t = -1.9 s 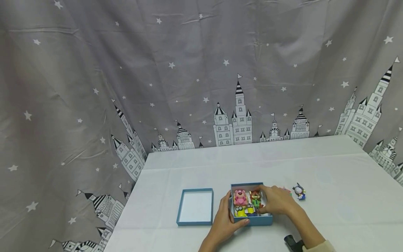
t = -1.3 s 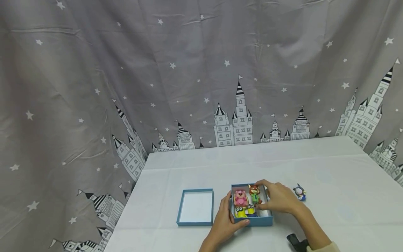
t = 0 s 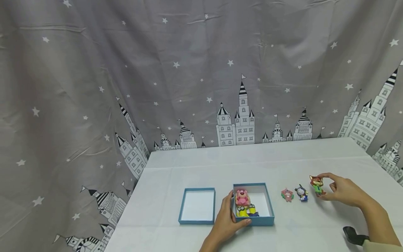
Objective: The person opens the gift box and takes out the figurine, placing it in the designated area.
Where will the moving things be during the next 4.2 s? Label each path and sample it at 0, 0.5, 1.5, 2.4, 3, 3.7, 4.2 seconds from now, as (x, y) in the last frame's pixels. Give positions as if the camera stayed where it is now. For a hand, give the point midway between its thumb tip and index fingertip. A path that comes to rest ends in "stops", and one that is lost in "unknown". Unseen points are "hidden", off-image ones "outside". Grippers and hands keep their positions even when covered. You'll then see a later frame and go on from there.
right hand: (309, 186) (310, 191) (310, 191) (284, 179) (254, 199) (247, 207) (247, 210)

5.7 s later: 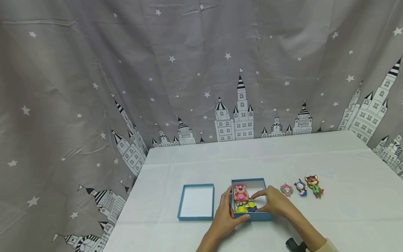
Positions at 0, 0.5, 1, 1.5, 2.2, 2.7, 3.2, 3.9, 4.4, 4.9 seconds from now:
yellow minion figurine in dark blue outfit: (251, 206) (251, 205) (252, 205) (252, 206) (255, 203) (266, 194) (292, 197) (295, 207) stops
right hand: (246, 206) (246, 205) (247, 205) (246, 205) (247, 202) (259, 191) (286, 195) (289, 204) stops

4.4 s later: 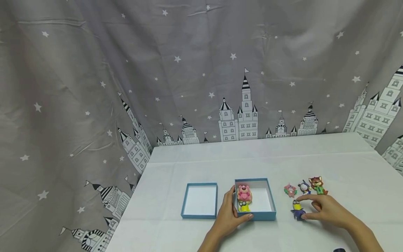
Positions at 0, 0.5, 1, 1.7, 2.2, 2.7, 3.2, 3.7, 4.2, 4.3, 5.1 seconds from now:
right hand: (292, 207) (291, 208) (291, 207) (286, 200) (259, 201) (241, 199) (238, 203) stops

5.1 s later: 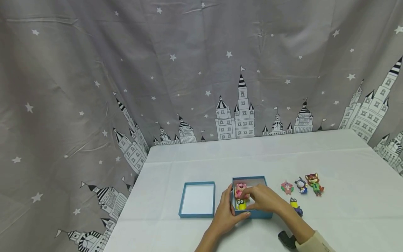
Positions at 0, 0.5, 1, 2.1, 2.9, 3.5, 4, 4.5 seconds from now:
yellow minion figurine in green outfit: (242, 205) (242, 205) (242, 205) (242, 204) (242, 203) (243, 201) (259, 190) (296, 187)
right hand: (235, 204) (235, 203) (235, 203) (234, 204) (234, 203) (235, 199) (251, 189) (289, 188)

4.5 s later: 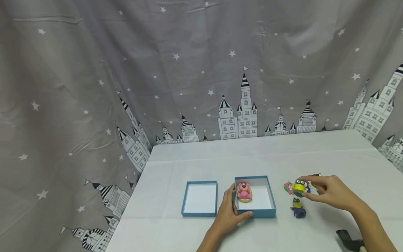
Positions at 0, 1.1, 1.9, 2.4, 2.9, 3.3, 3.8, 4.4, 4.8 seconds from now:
yellow minion figurine in green outfit: (300, 188) (313, 207) (313, 207) stops
right hand: (292, 188) (305, 204) (305, 203) (303, 193) (272, 183) (244, 183) (237, 186) (237, 192) (237, 193)

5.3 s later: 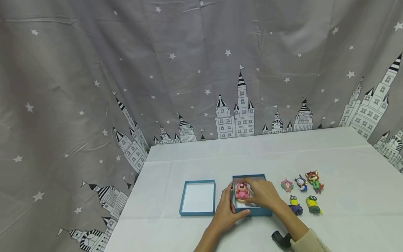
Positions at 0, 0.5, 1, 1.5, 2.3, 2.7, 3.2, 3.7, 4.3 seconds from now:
pink bear figurine: (242, 192) (242, 192) (242, 193) (242, 193) (243, 192) (243, 190) (244, 187) (258, 180) (299, 181)
right hand: (235, 192) (235, 192) (234, 190) (234, 190) (234, 190) (234, 189) (235, 186) (250, 179) (291, 180)

